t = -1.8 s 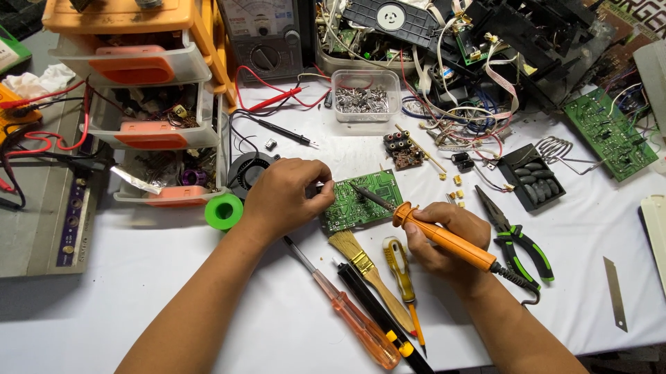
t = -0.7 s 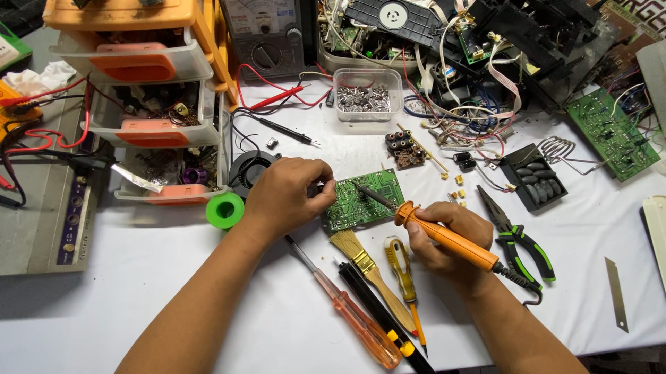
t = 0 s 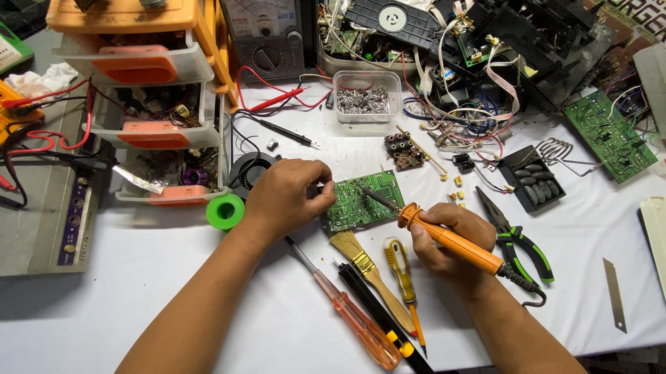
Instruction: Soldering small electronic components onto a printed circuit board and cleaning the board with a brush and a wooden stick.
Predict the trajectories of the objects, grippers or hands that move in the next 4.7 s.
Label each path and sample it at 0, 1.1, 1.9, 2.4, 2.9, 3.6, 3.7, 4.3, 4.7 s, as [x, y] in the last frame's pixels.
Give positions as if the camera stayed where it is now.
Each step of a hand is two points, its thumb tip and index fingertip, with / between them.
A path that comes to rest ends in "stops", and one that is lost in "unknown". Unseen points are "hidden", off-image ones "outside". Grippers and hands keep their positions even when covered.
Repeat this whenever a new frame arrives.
orange soldering iron: [433, 230] outside [662, 172] [639, 188] [635, 183] stops
green and brown circuit board: [362, 201] [362, 201] [362, 201] [361, 201] [361, 201] [366, 188] [369, 185] [372, 183] [371, 174]
left hand: [332, 180]/[328, 183] [309, 160]/[307, 162] [329, 192]/[333, 180] [352, 225]/[329, 183] [338, 236]/[330, 187] [327, 215]/[326, 165] [331, 211]/[331, 158] [335, 207]/[330, 149] [331, 202]/[332, 138]
right hand: [414, 223]/[424, 218] outside [653, 156]/[651, 166] [627, 177]/[633, 171] [503, 219]/[507, 203] [409, 184]/[407, 171] [414, 180]/[412, 162] [419, 178]/[418, 163] [419, 177]/[421, 162]

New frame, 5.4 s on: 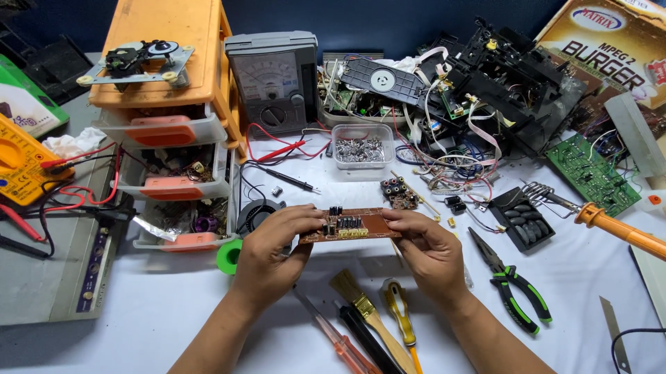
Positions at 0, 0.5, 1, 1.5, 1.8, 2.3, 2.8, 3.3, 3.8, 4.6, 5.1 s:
green and brown circuit board: [351, 224] [357, 231] [355, 233] [355, 234] [357, 241] [324, 203] [326, 202] [344, 216] [352, 226] [346, 224] [344, 224]
small yellow component: [448, 239] [448, 239] [448, 239] [448, 239] [448, 239] [448, 239] [448, 232] [404, 232] [404, 225] [399, 225] [397, 226]
left hand: [311, 241]/[322, 223] [335, 262]/[328, 246] [335, 263]/[327, 263] [337, 266]/[330, 240] [337, 278]/[331, 210] [313, 241]/[289, 193] [317, 240]/[295, 195] [333, 254]/[319, 209] [335, 262]/[322, 218] [327, 258]/[268, 185] [321, 259]/[264, 183]
right hand: [394, 237]/[390, 227] [397, 239]/[400, 233] [397, 241]/[399, 240] [397, 245]/[402, 244] [393, 245]/[401, 240] [468, 220]/[459, 216] [460, 241]/[446, 242] [408, 240]/[405, 231] [410, 233]/[405, 224] [404, 236]/[403, 223] [403, 238]/[402, 223]

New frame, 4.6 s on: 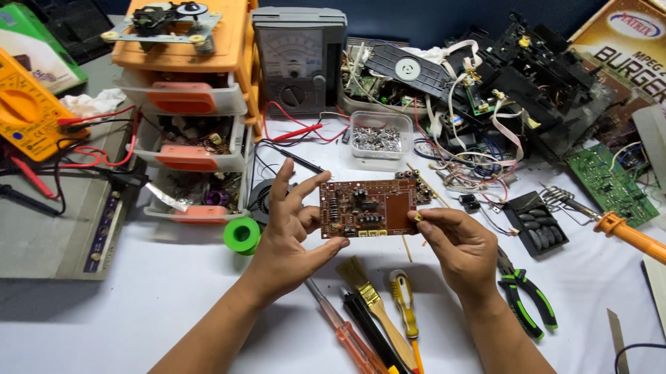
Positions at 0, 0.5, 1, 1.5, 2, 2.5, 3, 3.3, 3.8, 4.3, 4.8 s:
green and brown circuit board: [368, 208] [367, 208] [368, 205] [366, 205] [367, 207] [359, 203] [374, 216] [374, 217] [376, 225] [365, 218] [368, 220]
small yellow component: [417, 216] [416, 217] [414, 220] [414, 218] [414, 218] [421, 211] [410, 216] [408, 215] [419, 220] [412, 223] [433, 218]
left hand: [343, 241]/[293, 161] [339, 241]/[289, 158] [338, 235]/[322, 169] [331, 229]/[324, 174] [334, 231]/[334, 196] [329, 224]/[323, 192] [344, 235]/[344, 202] [343, 244]/[343, 199] [342, 245]/[347, 199] [337, 226]/[340, 194] [343, 230]/[343, 190]
right hand: [421, 227]/[421, 214] [419, 229]/[420, 214] [415, 227]/[418, 214] [416, 226]/[416, 213] [416, 225]/[417, 211] [426, 220]/[424, 207] [413, 224]/[413, 210] [411, 221]/[412, 212] [423, 223]/[424, 214] [415, 230]/[416, 222] [436, 224]/[435, 215]

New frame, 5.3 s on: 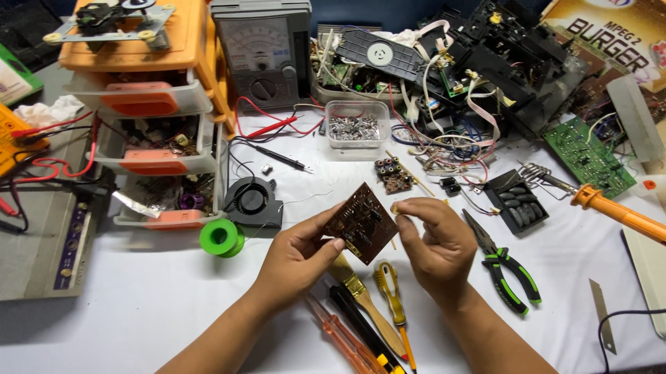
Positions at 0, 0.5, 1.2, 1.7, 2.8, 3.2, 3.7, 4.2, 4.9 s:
green and brown circuit board: [361, 223] [370, 236] [372, 232] [369, 221] [329, 189] [340, 199] [342, 209] stops
small yellow component: [395, 210] [380, 222] [381, 226] [380, 229] [403, 215] [408, 203] [396, 204] [372, 234] [368, 243]
left hand: [342, 243]/[345, 203] [360, 261]/[368, 220] [358, 264]/[370, 230] [353, 261]/[369, 233] [299, 202]/[297, 164] [318, 183]/[327, 155] [325, 191]/[330, 167] [370, 239]/[371, 224] [362, 250]/[364, 234]
right hand: [400, 219]/[400, 209] [382, 232]/[385, 221] [384, 232]/[388, 225] [383, 234]/[384, 226] [399, 221]/[403, 215] [406, 211]/[413, 202] [394, 212]/[400, 196] [365, 239]/[374, 230] [361, 242]/[368, 247]

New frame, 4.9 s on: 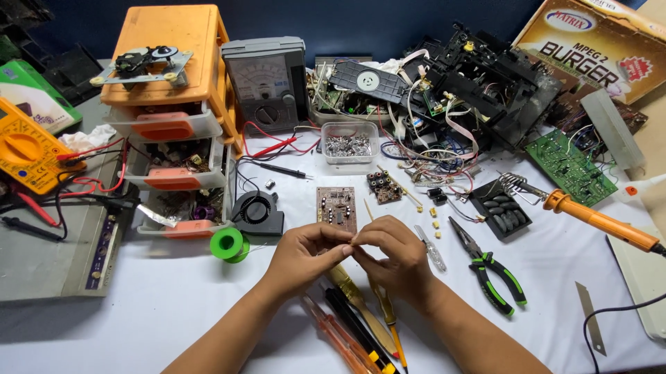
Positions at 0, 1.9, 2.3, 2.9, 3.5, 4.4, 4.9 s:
orange soldering iron: [578, 212] [629, 229] [566, 228] [415, 226] [402, 233] stops
small yellow component: [354, 242] [312, 164] [312, 164] [313, 170] stops
left hand: [350, 249]/[353, 236] [310, 172]/[310, 164] [309, 172]/[309, 165] [311, 176]/[310, 172] stops
right hand: [346, 240]/[351, 242] [652, 250]/[636, 248] [624, 239]/[602, 231] [408, 230]/[416, 216] [391, 240]/[401, 224] stops

